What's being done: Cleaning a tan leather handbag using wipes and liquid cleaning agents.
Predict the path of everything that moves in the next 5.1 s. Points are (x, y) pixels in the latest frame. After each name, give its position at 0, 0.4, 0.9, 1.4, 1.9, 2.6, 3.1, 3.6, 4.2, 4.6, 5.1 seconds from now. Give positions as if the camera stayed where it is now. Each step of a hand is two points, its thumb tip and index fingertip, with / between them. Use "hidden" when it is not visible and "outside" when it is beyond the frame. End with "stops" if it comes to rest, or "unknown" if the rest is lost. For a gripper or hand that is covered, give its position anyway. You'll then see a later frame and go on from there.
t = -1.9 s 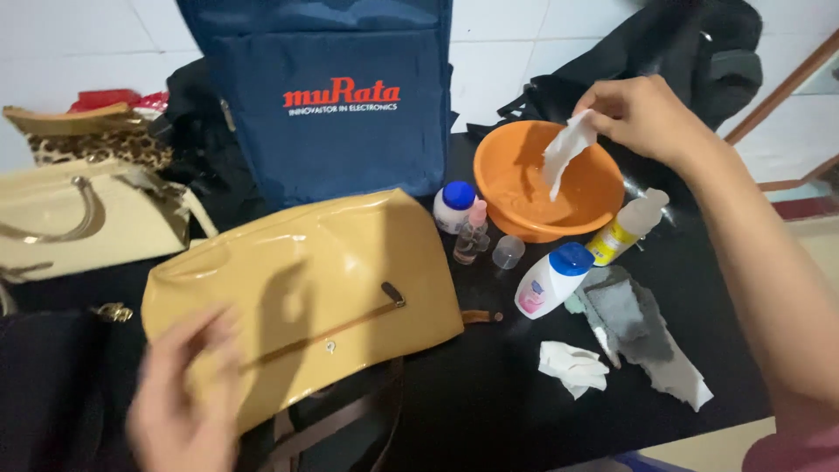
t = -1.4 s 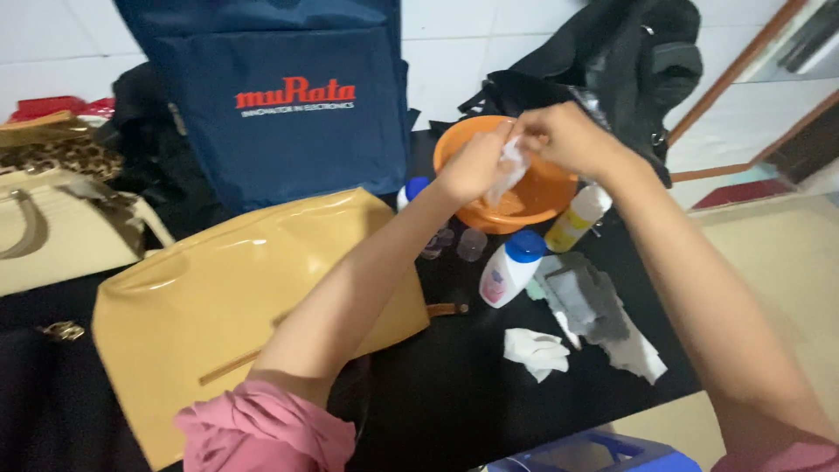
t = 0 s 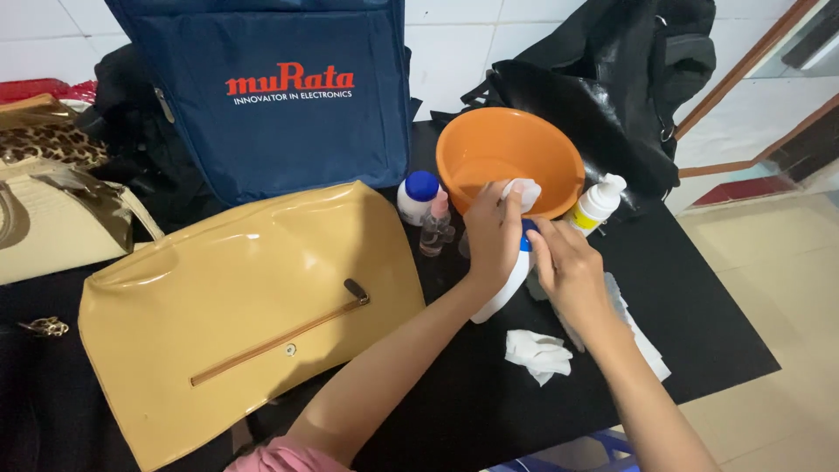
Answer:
white wet wipe: (522, 193) (517, 201) (529, 173) (509, 186) (504, 168) (524, 169) (528, 170) (531, 169) (540, 168) (526, 171) (532, 169)
white bottle with blue flip cap: (507, 279) (524, 266) (549, 267) (542, 258) (583, 184) (615, 117) (619, 116) (628, 115) (672, 85) (699, 188) (681, 217)
left hand: (519, 183)/(521, 187) (513, 193)/(520, 201) (520, 152)/(515, 145) (522, 162)/(490, 163) (499, 140)/(492, 132) (515, 158)/(512, 144) (517, 149)/(507, 151) (522, 140)/(512, 143) (533, 147)/(513, 139) (518, 176)/(493, 143) (515, 163)/(507, 145)
right hand: (527, 230)/(527, 217) (556, 210)/(547, 251) (613, 207)/(583, 239) (523, 258)/(546, 249) (557, 206)/(580, 161) (591, 137)/(567, 111) (594, 141)/(566, 110) (600, 138)/(577, 103) (649, 72)/(670, 64) (684, 175)/(709, 177) (665, 224)/(716, 202)

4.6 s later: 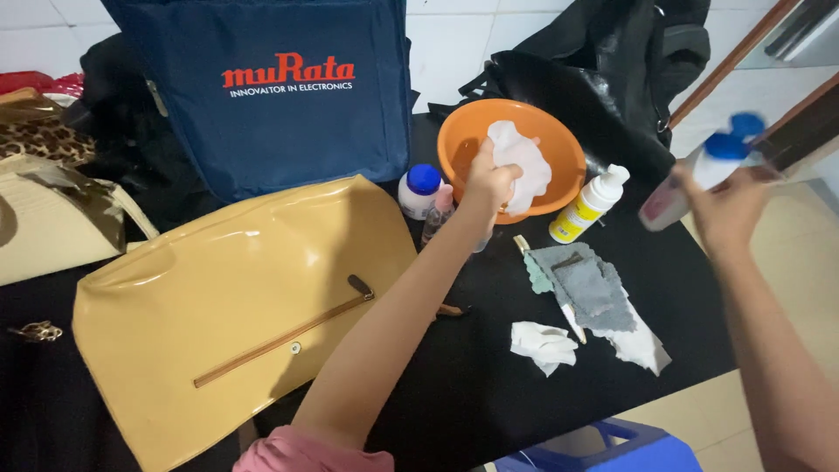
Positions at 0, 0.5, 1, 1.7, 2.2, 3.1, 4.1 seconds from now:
white wet wipe: (522, 165) (528, 163) (531, 156) (518, 173) (527, 170) (532, 179) (531, 187)
white bottle with blue flip cap: (692, 181) (675, 210) stops
small grey and pink cloth: (583, 283) (583, 283) (583, 283) (581, 280) (454, 280) (485, 276) (507, 273)
left hand: (515, 171)/(488, 137) (511, 158)/(502, 138) (528, 152)/(545, 140) (508, 171)/(524, 160) (517, 169)/(531, 159) (522, 178)/(535, 169) (524, 191)/(534, 178)
right hand: (677, 167)/(701, 169) (658, 217)/(708, 194) (780, 195)/outside (584, 275)/(585, 265) (463, 281)/(457, 266) (467, 310)/(468, 298) (483, 306)/(479, 274)

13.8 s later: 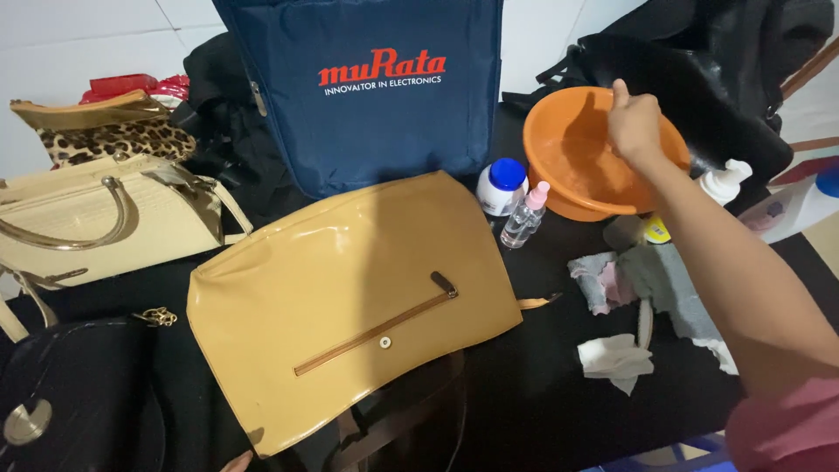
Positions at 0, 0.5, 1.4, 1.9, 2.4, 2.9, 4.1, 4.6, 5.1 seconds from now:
white wet wipe: hidden hidden (545, 204) (394, 317) (401, 353) (417, 337) (365, 305) (371, 320) (374, 319)
right hand: (618, 79)/(618, 120) (635, 51)/(634, 95) (551, 206)/(554, 208) (408, 315)/(410, 301) (411, 334)/(414, 339) (465, 328)/(423, 302) (352, 447)/(347, 406) unknown

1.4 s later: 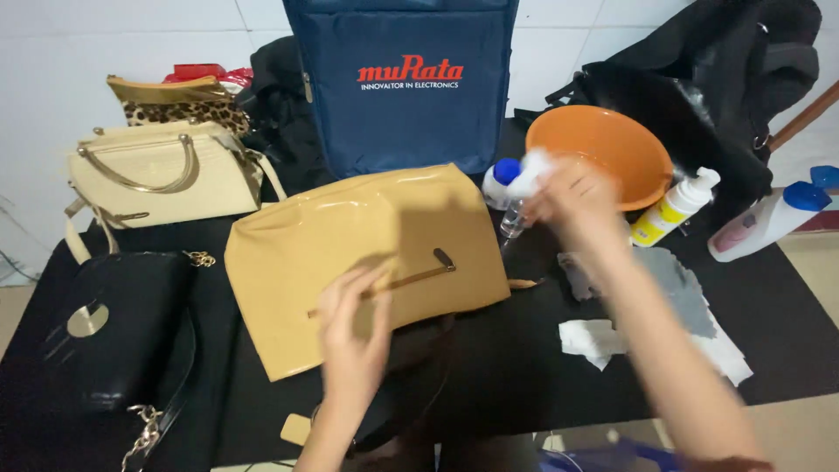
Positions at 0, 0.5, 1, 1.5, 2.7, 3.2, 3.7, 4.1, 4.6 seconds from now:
white wet wipe: (531, 173) (404, 259) (406, 286) (421, 276) (382, 249) (385, 251) (388, 260) (396, 240) (410, 257)
left hand: (386, 295)/(383, 272) (374, 272)/(372, 279) (394, 280)/(402, 282) (414, 276)/(398, 284) (379, 257)/(385, 252) (386, 226)/(392, 234) (377, 250)/(389, 249) (379, 255)/(395, 260) (392, 257)/(408, 275)
right hand: (535, 174)/(539, 178) (415, 257)/(418, 249) (416, 275)/(419, 281) (459, 267)/(428, 250) (363, 322)/(362, 294) unknown

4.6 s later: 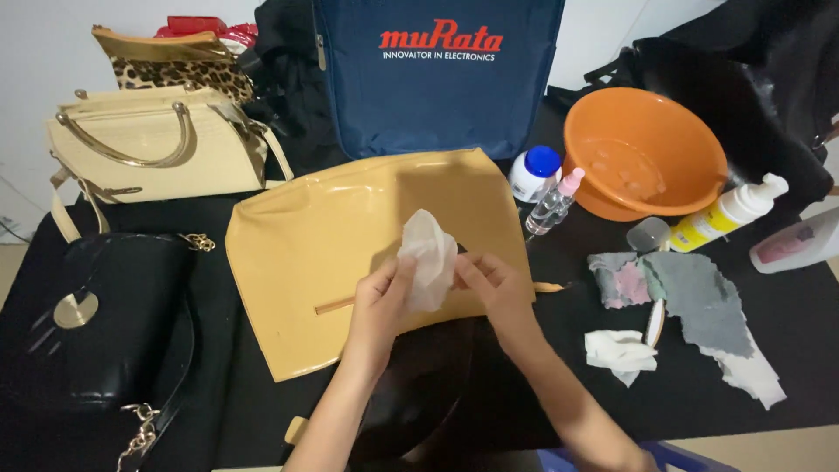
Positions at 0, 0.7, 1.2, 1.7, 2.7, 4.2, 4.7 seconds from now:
white wet wipe: (427, 260) (437, 263) (429, 265) (457, 243) (447, 269) (464, 265) (455, 270)
left hand: (407, 259)/(424, 280) (400, 252)/(428, 263) (397, 259)/(418, 277) (437, 275)/(448, 282) (422, 283)/(410, 239) (406, 266)/(398, 234) (395, 269)/(437, 274)
right hand: (455, 255)/(451, 262) (479, 253)/(481, 253) (481, 234)/(469, 245) (454, 255)/(449, 271) (467, 271)/(485, 231) (521, 254)/(505, 225) (501, 251)/(486, 226)

